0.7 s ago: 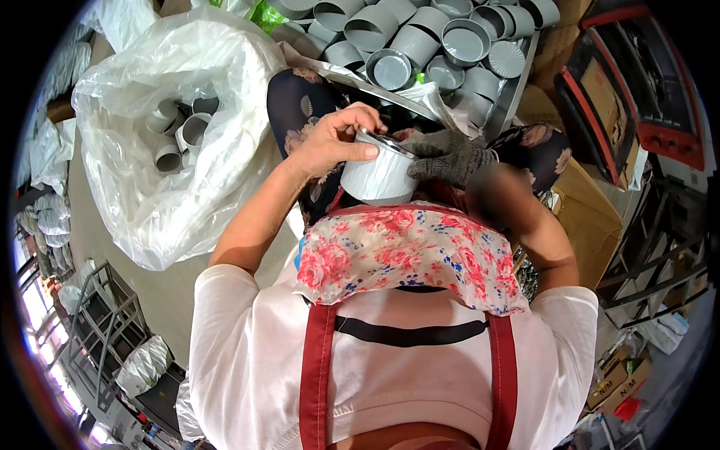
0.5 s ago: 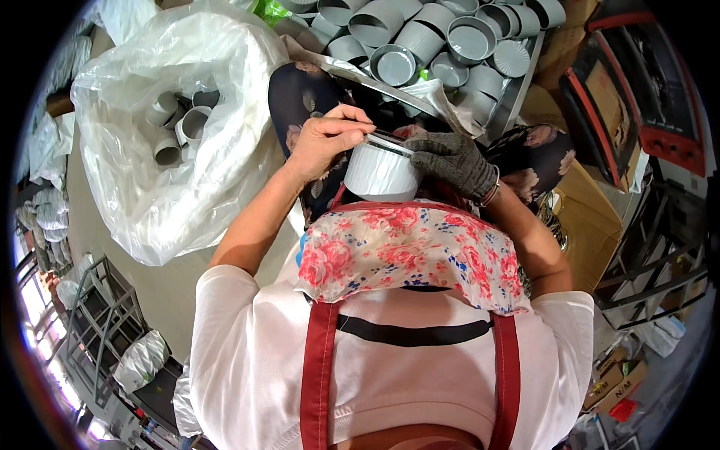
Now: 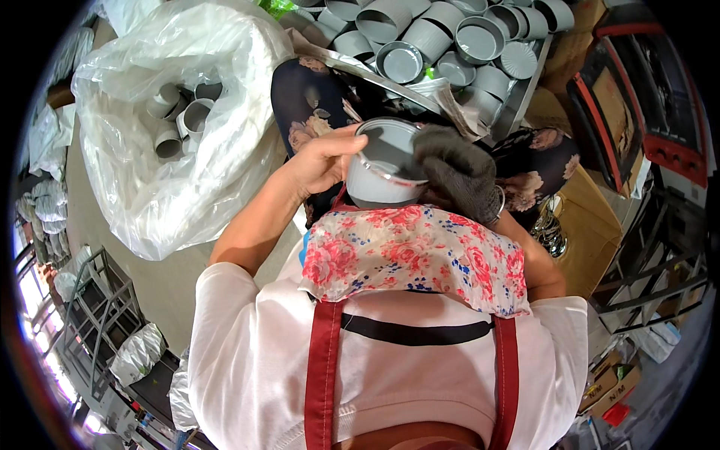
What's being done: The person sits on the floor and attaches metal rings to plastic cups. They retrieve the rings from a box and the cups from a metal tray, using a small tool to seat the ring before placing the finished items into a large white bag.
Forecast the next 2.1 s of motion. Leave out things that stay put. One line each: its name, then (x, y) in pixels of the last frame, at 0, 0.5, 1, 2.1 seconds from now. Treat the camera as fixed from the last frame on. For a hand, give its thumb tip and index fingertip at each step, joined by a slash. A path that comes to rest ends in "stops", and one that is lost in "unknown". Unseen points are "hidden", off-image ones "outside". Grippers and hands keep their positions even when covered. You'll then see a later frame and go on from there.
grey ribbed plastic cup: (387, 166) (387, 183) (179, 62) hidden
shiny metal ring: (393, 150) (389, 191) hidden hidden
grey ribbed plastic cup: (399, 63) (399, 63) (384, 67) (443, 75)
left hand: (362, 136)/(386, 129) (372, 136)/(386, 143) (256, 112)/(248, 83) (426, 97)/(419, 85)
right hand: (425, 168)/(422, 138) (411, 157)/(406, 139) (381, 74)/(375, 68) (664, 96)/(664, 102)

